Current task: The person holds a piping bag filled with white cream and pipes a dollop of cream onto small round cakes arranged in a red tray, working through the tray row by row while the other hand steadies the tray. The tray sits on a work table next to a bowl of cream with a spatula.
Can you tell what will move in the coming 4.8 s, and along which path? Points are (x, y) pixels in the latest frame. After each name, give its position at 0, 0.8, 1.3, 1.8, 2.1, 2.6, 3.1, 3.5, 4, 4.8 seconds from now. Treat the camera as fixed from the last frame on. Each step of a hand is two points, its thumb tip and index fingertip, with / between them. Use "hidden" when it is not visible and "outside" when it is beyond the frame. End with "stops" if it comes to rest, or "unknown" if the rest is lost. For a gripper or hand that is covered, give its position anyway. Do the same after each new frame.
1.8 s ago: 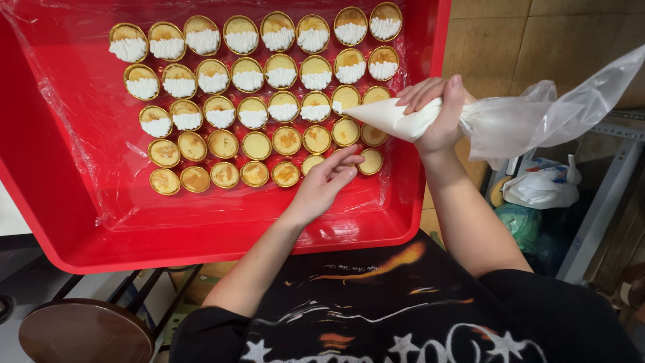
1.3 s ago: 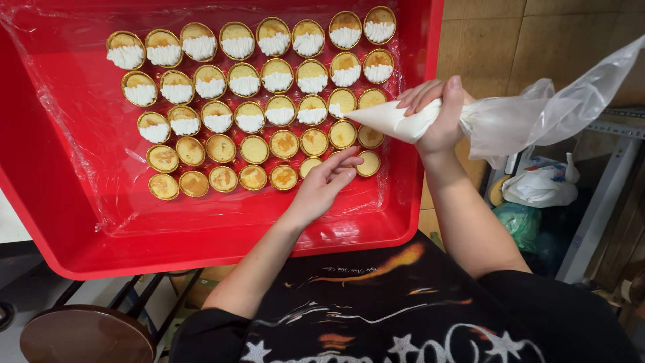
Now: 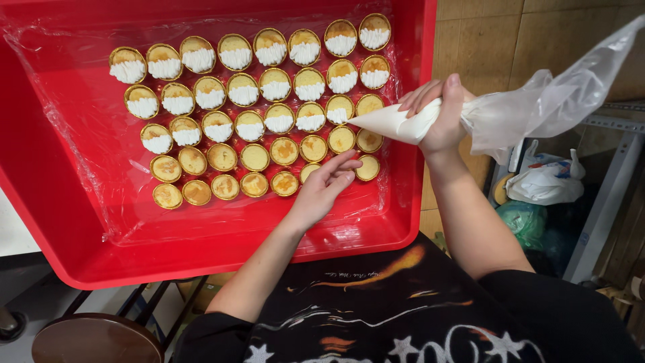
clear piping bag of white cream: (425, 119) (451, 100) (454, 104) (466, 101) (466, 97) (469, 92) (467, 91) (477, 84) (495, 66) (516, 33)
left hand: (351, 175)/(354, 151) (368, 163)/(372, 141) (370, 167)/(373, 143) (372, 159)/(376, 137) (373, 157)/(377, 136) (373, 153)/(377, 132) (371, 152)/(375, 132) (376, 150)/(379, 131) (388, 138)/(391, 119) (401, 120)/(403, 102)
right hand: (459, 75)/(428, 109) (489, 57)/(451, 95) (495, 63)/(453, 97) (507, 58)/(461, 96) (505, 54)/(459, 91) (506, 47)/(460, 89) (507, 46)/(460, 87) (514, 38)/(468, 83) (537, 14)/(486, 61) outside/(505, 30)

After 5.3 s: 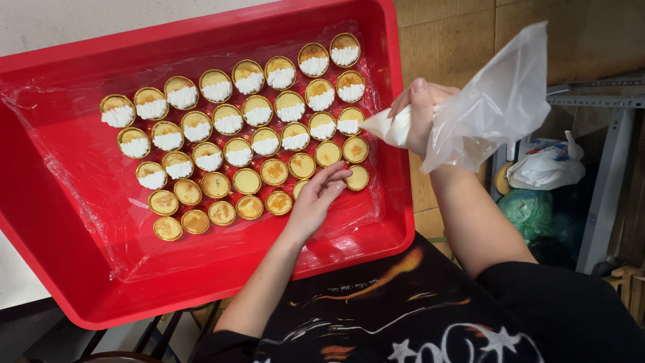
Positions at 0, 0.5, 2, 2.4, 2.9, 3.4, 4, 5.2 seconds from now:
clear piping bag of white cream: (405, 124) (404, 125) (421, 156) (383, 154) (347, 118) (362, 135) (352, 154) (358, 163)
left hand: (341, 185)/(343, 165) (339, 185)/(342, 164) (372, 190)/(383, 168) (356, 196)/(361, 166) (274, 176)/(274, 148) (273, 163)/(262, 136) (306, 202)/(282, 157) (311, 208)/(290, 166)
right hand: (418, 81)/(398, 116) (417, 79)/(397, 114) (462, 126)/(425, 152) (414, 113)/(387, 147) (386, 76)/(350, 106) (397, 90)/(365, 119) (381, 114)/(355, 143) (383, 123)/(357, 156)

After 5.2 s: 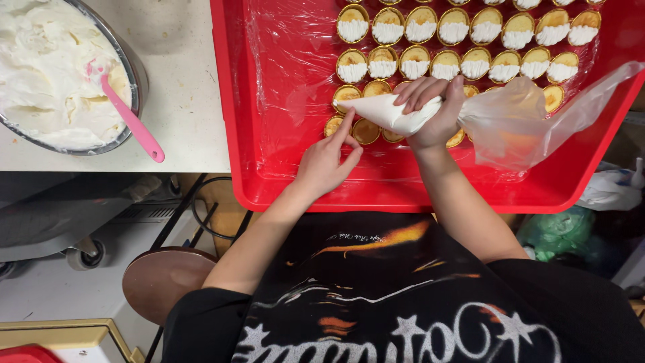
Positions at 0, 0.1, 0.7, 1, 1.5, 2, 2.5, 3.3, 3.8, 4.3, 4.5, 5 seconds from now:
clear piping bag of white cream: (423, 115) (421, 116) (411, 126) (411, 124) (413, 125) (413, 129) (416, 124) (424, 101) (427, 93) (424, 90) stops
left hand: (358, 153)/(350, 105) (357, 155)/(350, 109) (347, 163)/(344, 120) (347, 163)/(343, 120) (348, 169)/(348, 136) (347, 173)/(347, 143) (348, 169)/(348, 141) (349, 154)/(350, 126) (349, 145)/(350, 117) (344, 140)/(346, 111) stops
right hand: (464, 78)/(425, 108) (461, 80)/(423, 110) (448, 91)/(413, 120) (448, 89)/(412, 117) (451, 92)/(415, 120) (451, 92)/(416, 123) (452, 85)/(420, 118) (465, 59)/(428, 93) (469, 50)/(432, 85) (466, 47)/(430, 83) (468, 41)/(431, 77) (466, 41)/(429, 76)

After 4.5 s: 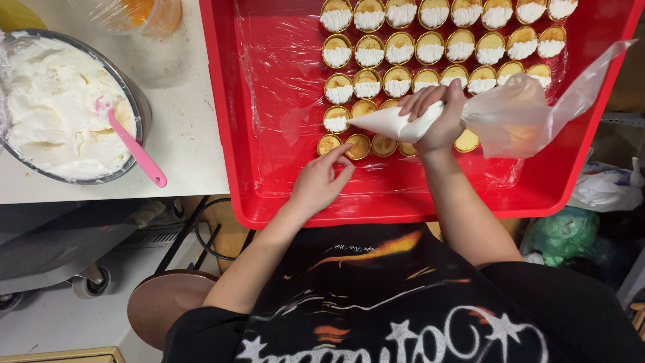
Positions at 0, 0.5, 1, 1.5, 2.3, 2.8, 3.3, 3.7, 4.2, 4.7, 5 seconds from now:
clear piping bag of white cream: (425, 120) (424, 119) (419, 119) (420, 114) (465, 129) (453, 133) (447, 131) (447, 129) (429, 122) (447, 127) (443, 127)
left hand: (351, 170)/(351, 143) (349, 172)/(347, 146) (346, 171)/(344, 144) (342, 169)/(340, 143) (332, 114)/(325, 77) (316, 106)/(313, 76) (309, 103)/(309, 65) (311, 108)/(296, 67) (292, 127)/(266, 85) (311, 118)/(286, 67) (309, 118)/(284, 68)
right hand: (462, 79)/(431, 112) (460, 79)/(428, 110) (452, 80)/(422, 112) (454, 76)/(421, 107) (519, 108)/(481, 120) (503, 112)/(468, 123) (495, 106)/(459, 122) (495, 104)/(460, 121) (475, 91)/(438, 113) (493, 96)/(456, 117) (487, 96)/(450, 117)

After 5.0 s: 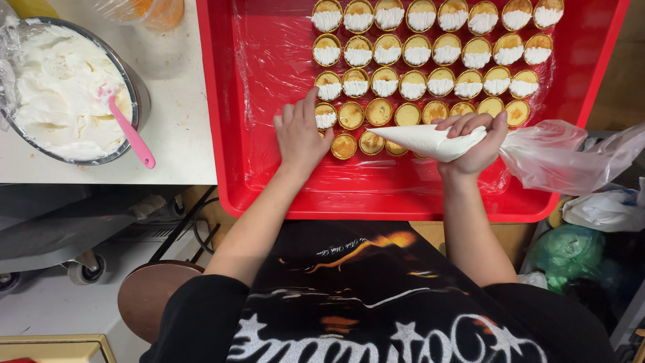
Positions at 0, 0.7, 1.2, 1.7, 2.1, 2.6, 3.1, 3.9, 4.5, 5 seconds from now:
clear piping bag of white cream: (463, 143) (450, 139) (421, 127) (422, 125) (420, 126) (420, 124) (428, 120) stops
left hand: (332, 127)/(314, 79) (327, 136)/(310, 99) (331, 168)/(329, 158) (332, 165)/(330, 155) (330, 164)/(328, 154) (329, 163)/(327, 152) (332, 159)/(331, 148) stops
right hand: (508, 116)/(471, 134) (494, 110)/(457, 128) (459, 94)/(423, 119) (456, 89)/(425, 116) (453, 89)/(424, 118) (454, 85)/(424, 113) (463, 79)/(433, 109) (467, 75)/(437, 105) stops

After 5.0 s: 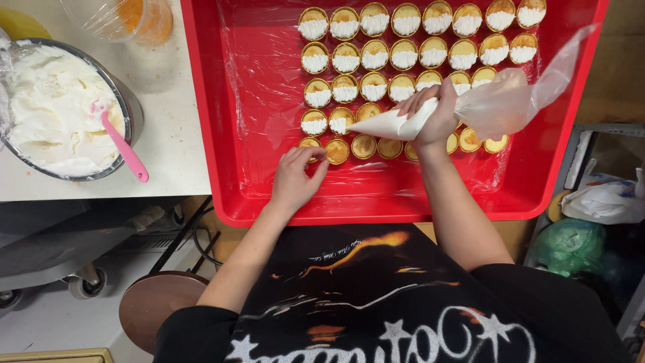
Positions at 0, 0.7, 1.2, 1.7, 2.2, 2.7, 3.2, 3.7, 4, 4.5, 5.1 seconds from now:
clear piping bag of white cream: (421, 119) (427, 119) (431, 118) (435, 116) (449, 114) (484, 140) (493, 153) (500, 129) (499, 114) (462, 129) (446, 149)
left hand: (325, 163)/(324, 153) (328, 162)/(326, 152) (328, 161)/(326, 151) (329, 161)/(327, 150) (332, 155)/(331, 144) (302, 92)/(326, 88) outside unknown
right hand: (455, 74)/(428, 106) (463, 73)/(435, 104) (468, 73)/(437, 103) (473, 73)/(442, 101) (494, 73)/(459, 96) (538, 112)/(501, 126) (551, 127)/(511, 141) (558, 99)/(517, 117) (555, 78)/(515, 101) (511, 97)/(472, 119) (487, 119)/(451, 140)

